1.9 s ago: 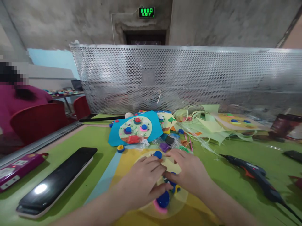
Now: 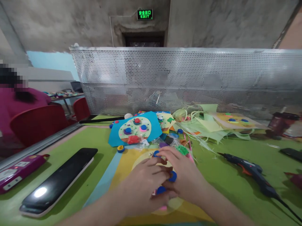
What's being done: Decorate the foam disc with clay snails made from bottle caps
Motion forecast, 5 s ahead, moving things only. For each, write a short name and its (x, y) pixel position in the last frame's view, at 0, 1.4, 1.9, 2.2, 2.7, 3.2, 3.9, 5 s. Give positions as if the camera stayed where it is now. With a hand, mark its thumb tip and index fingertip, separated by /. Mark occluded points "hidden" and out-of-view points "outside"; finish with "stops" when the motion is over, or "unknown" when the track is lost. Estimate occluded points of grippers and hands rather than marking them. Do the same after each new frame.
left hand: (174, 189)/(172, 184) (178, 202)/(173, 182) (179, 200)/(172, 184) (179, 201)/(173, 182) (176, 200)/(173, 180) (176, 198)/(173, 184) (177, 198)/(175, 179) (172, 191)/(174, 177)

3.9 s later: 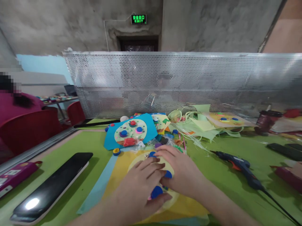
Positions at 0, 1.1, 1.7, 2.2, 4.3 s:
left hand: (170, 195)/(168, 177) (165, 189)/(168, 175) (163, 173)/(163, 182) (160, 163)/(159, 176) unknown
right hand: (162, 174)/(153, 157) (159, 176)/(154, 156) (159, 182)/(154, 165) (160, 177)/(155, 168) (159, 164)/(156, 167)

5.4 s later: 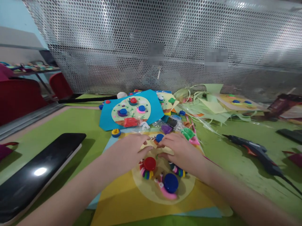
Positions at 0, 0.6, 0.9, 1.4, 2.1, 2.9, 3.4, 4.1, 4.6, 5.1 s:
green clay in clear plastic bag: (188, 133) (188, 133) (188, 133) (188, 133) (188, 133) (186, 133) (184, 132) (184, 141) (180, 144) (177, 144)
left hand: (152, 145)/(151, 141) (146, 158)/(165, 131) (142, 150)/(159, 118) (142, 149)/(158, 119) (144, 150)/(158, 118) (149, 155)/(163, 126) (153, 145)/(160, 117) (161, 137)/(162, 135) unknown
right hand: (159, 155)/(159, 150) (169, 152)/(158, 148) (168, 160)/(153, 147) (165, 160)/(151, 149) (170, 150)/(159, 134) (181, 134)/(174, 122) (179, 137)/(183, 127) (174, 148)/(171, 128) (172, 154)/(167, 132) (171, 153)/(166, 134)

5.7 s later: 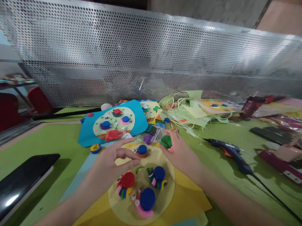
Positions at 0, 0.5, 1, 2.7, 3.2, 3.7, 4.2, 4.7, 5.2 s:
green clay in clear plastic bag: (166, 142) (172, 139) hidden (176, 138) stops
left hand: (140, 158)/(137, 153) (138, 154)/(136, 145) (140, 160)/(141, 148) unknown
right hand: (162, 144)/(164, 132) (170, 140)/(173, 133) (154, 155)/(151, 146) (139, 173)/(152, 160) (138, 169)/(150, 156) (138, 171)/(150, 159) (142, 167)/(149, 159) (144, 163)/(151, 157) (143, 161)/(151, 158)

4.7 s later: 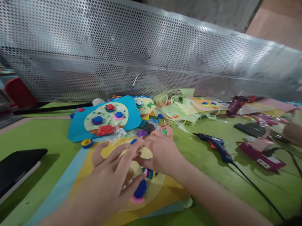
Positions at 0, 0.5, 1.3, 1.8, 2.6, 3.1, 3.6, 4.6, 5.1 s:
left hand: (140, 172)/(143, 144) (141, 172)/(144, 144) (142, 173)/(146, 147) (141, 173)/(145, 145) (140, 171)/(143, 143) (137, 168)/(141, 143) (136, 159)/(139, 146) (130, 148)/(130, 148) (132, 151)/(129, 150)
right hand: (135, 155)/(143, 150) (135, 154)/(143, 151) (134, 157)/(140, 153) (132, 161)/(140, 155) (133, 158)/(141, 152) (134, 159)/(141, 152) (134, 167)/(139, 157) (131, 159)/(130, 160) (133, 157)/(131, 163)

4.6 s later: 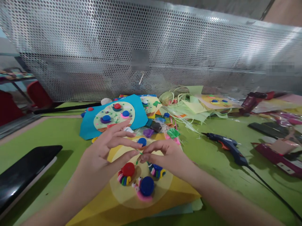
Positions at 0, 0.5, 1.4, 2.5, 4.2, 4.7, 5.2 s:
small green clay piece: (142, 153) (142, 152) (137, 160) hidden hidden hidden (127, 162)
left hand: (138, 147)/(138, 146) (141, 149)/(137, 148) (133, 156)/(139, 140) (128, 158)/(138, 143) unknown
right hand: (139, 157)/(138, 159) (141, 156)/(139, 161) (149, 151)/(144, 153) (143, 168)/(132, 157) (145, 169)/(129, 158) (148, 169)/(130, 157) (164, 135)/(162, 124)

